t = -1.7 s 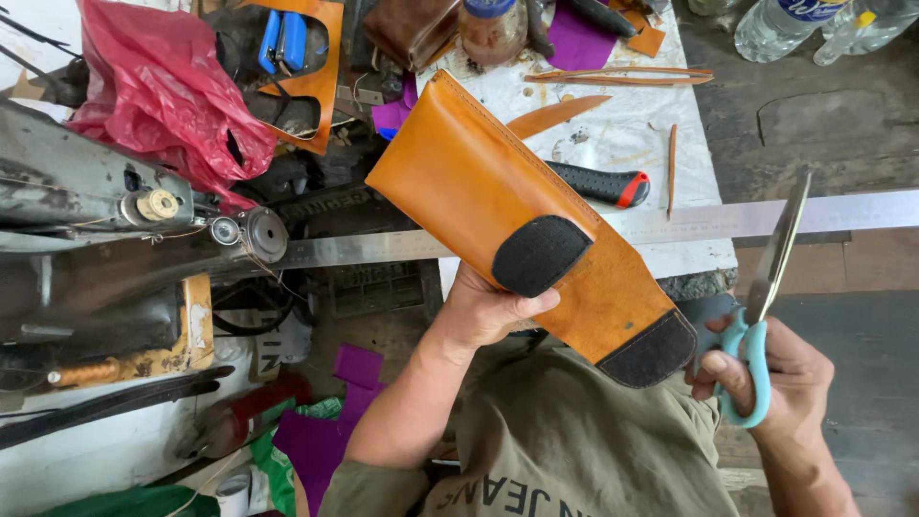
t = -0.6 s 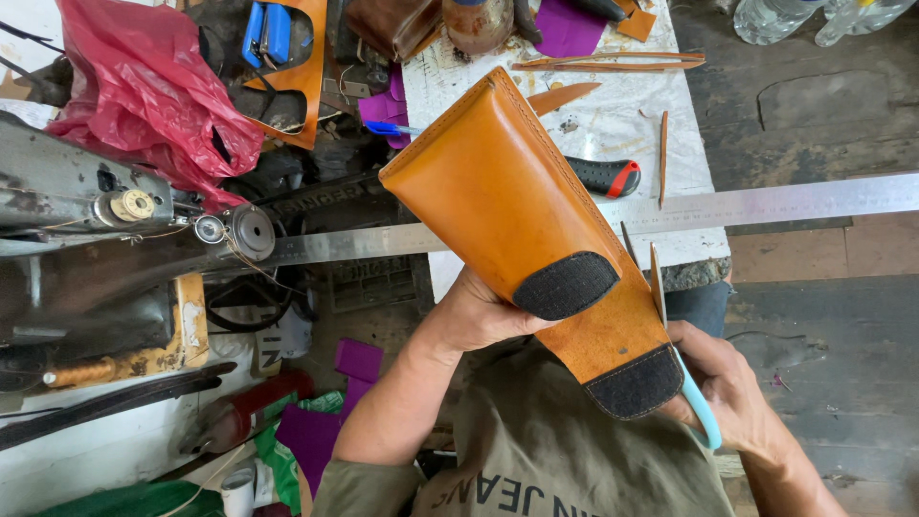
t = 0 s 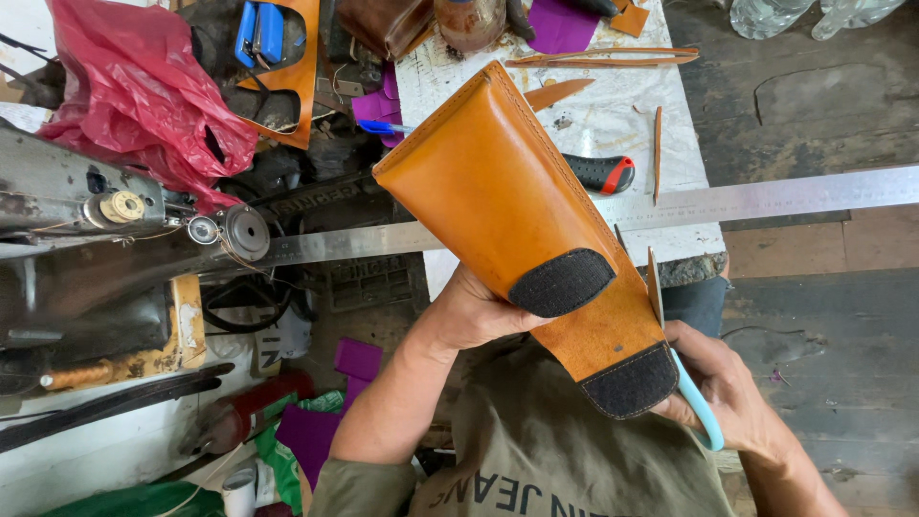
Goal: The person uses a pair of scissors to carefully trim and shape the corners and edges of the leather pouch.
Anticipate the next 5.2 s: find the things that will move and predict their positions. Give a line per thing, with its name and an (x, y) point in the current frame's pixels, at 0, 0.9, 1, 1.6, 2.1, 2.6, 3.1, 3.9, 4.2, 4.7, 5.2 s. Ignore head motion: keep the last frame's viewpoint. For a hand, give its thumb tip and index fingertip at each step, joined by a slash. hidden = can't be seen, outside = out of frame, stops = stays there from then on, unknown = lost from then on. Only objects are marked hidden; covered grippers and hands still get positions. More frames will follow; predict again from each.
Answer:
left hand: (555, 318)/(557, 284) (555, 316)/(557, 285) (556, 316)/(559, 285) (560, 312)/(561, 283) (561, 312)/(562, 284) (560, 313)/(561, 282) (545, 312)/(548, 268) (554, 316)/(557, 279) (554, 315)/(558, 274) (547, 310)/(545, 260) (540, 307)/(542, 281)
right hand: (650, 408)/(643, 358) (652, 408)/(645, 367) (652, 406)/(644, 366) (652, 404)/(647, 366) (653, 402)/(647, 357) (654, 399)/(648, 351) (654, 410)/(650, 368) (641, 398)/(637, 366) (644, 396)/(636, 357) (642, 404)/(641, 369) (642, 375)/(663, 328)

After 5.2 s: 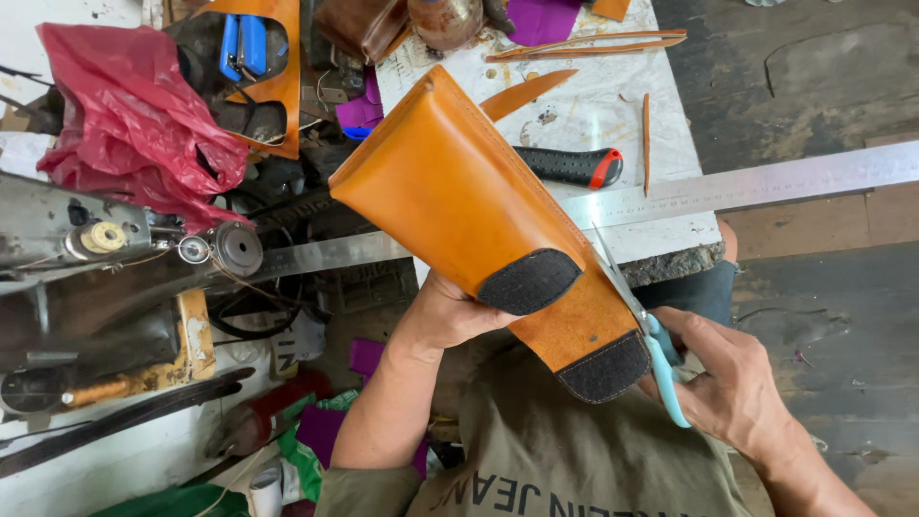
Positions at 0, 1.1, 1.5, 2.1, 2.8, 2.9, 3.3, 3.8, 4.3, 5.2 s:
scissors with light blue handles: (643, 320) (672, 313) (660, 333) (654, 329) (657, 333) (656, 337) (659, 328) (652, 320) (652, 324) (661, 318)
left hand: (527, 312)/(528, 284) (521, 306)/(515, 267) unknown
right hand: (638, 374)/(658, 326) (650, 378)/(671, 329) (654, 381)/(683, 343) (662, 384)/(685, 345) (659, 384)/(680, 351) (660, 382)/(683, 348) (651, 390)/(675, 334) (658, 368)/(679, 329) (656, 373)/(674, 332) (650, 387)/(656, 341)

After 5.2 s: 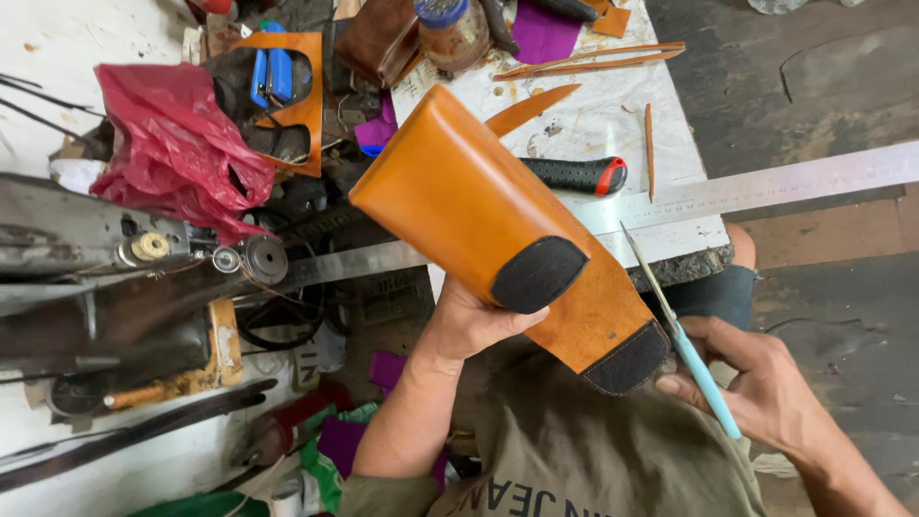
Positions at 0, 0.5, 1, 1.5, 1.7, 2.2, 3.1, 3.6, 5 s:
tan leather pouch: (510, 238) (504, 241) (540, 355) (576, 298) (558, 320) (540, 298) (541, 322) (548, 319) (541, 326)
scissors with light blue handles: (673, 323) (662, 332) (761, 222) (712, 254) (679, 253) (653, 293) (627, 302) (623, 294) (623, 305)
left hand: (543, 312)/(538, 275) (541, 318)/(542, 278) (522, 319)/(548, 276) (524, 314)/(545, 292) (551, 325)/(563, 299) (545, 302)/(547, 275) (540, 289)/(547, 264) (549, 291)/(556, 261) (543, 301)/(549, 264)
right hand: (665, 392)/(670, 347) (653, 396)/(657, 354) (732, 350)/(663, 244) (616, 329)/(653, 269) (598, 334)/(619, 279) (656, 392)/(630, 346) (613, 374)/(604, 342) (600, 348)/(606, 332) (609, 368)/(602, 334)

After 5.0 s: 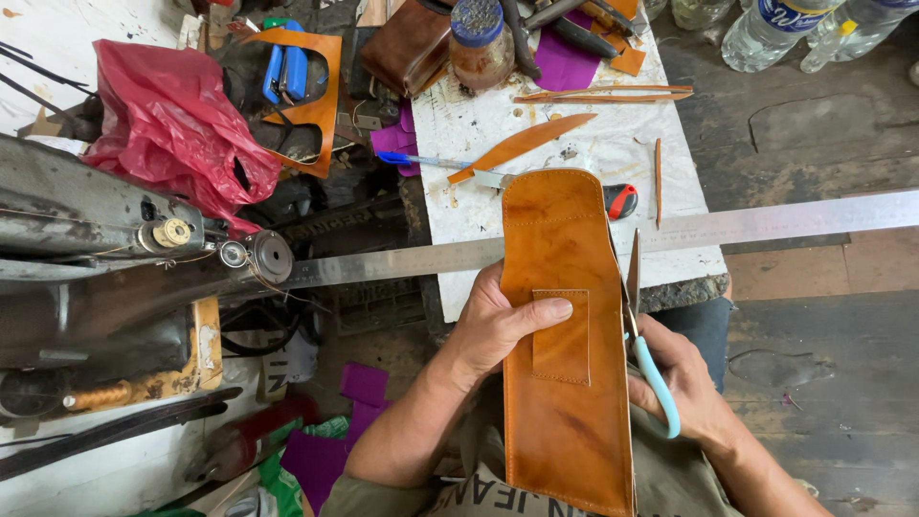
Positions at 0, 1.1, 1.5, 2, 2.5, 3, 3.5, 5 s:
right hand: (620, 384)/(609, 352) (619, 379)/(614, 355) (624, 388)/(630, 372) (616, 388)/(618, 363) (618, 387)/(620, 359) (619, 374)/(630, 371) (617, 376)/(611, 348) (607, 362)/(604, 343)

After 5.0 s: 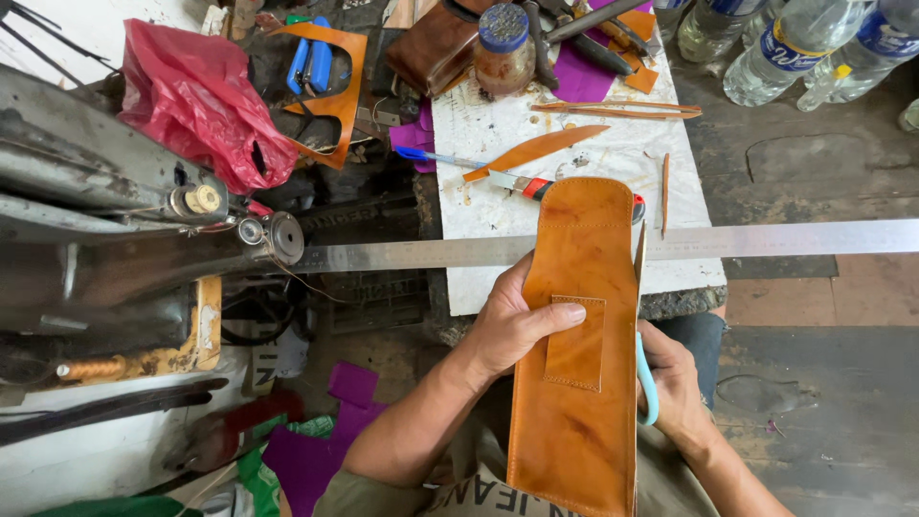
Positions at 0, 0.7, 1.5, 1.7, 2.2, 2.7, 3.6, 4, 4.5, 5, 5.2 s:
tan leather pouch: (577, 345) (586, 334) (465, 253) (440, 212) (462, 167) (548, 165) (594, 139) (566, 193) (530, 195) (548, 245) (534, 253)
scissors with light blue handles: (639, 319) (631, 286) (506, 184) (454, 165) (426, 161) stops
left hand: (581, 316)/(583, 267) (574, 336)/(575, 274) (443, 264)/(445, 248) (412, 227)/(423, 217) (421, 174)/(432, 162) (484, 186)/(497, 141) (570, 234)/(525, 180) (580, 261)/(522, 188) (527, 252)/(488, 154) (530, 284)/(525, 204) (526, 299)/(541, 226)
right hand: (610, 364)/(607, 346) (631, 359)/(619, 330) (596, 209)/(622, 171) (569, 152)/(565, 142) (567, 141)/(572, 125) (587, 238)/(584, 215) (594, 257)/(616, 242) (588, 255)/(618, 256) (572, 285)/(573, 247) (598, 278)/(580, 255) (592, 296)/(574, 269)

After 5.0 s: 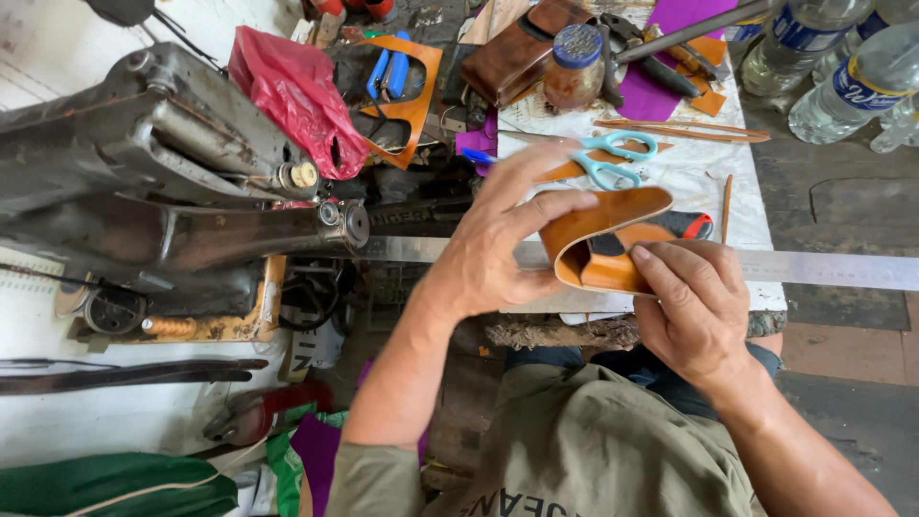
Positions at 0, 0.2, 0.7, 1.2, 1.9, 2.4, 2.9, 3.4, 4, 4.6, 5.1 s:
tan leather pouch: (610, 244) (598, 249) (617, 257) (623, 246) (669, 165) (654, 167) (570, 135) (595, 169) (594, 182) (584, 181) (579, 174)
left hand: (590, 280)/(596, 202) (587, 291)/(613, 219) (578, 284)/(602, 245) (591, 225)/(606, 230) (697, 243)/(608, 135) (662, 215)/(605, 112) (543, 127)/(502, 54) (533, 147)/(526, 95) (527, 158)/(533, 135) (516, 164)/(517, 140) (513, 166)/(510, 140)
right hand: (656, 282)/(640, 257) (649, 298)/(633, 270) (645, 298)/(627, 276) (665, 277)/(681, 238) (701, 230)/(725, 217) (675, 243)/(719, 219) (639, 275)/(669, 239) (664, 294)/(666, 241) (642, 283)/(652, 265) (699, 250)/(681, 255) (623, 274)/(642, 231)

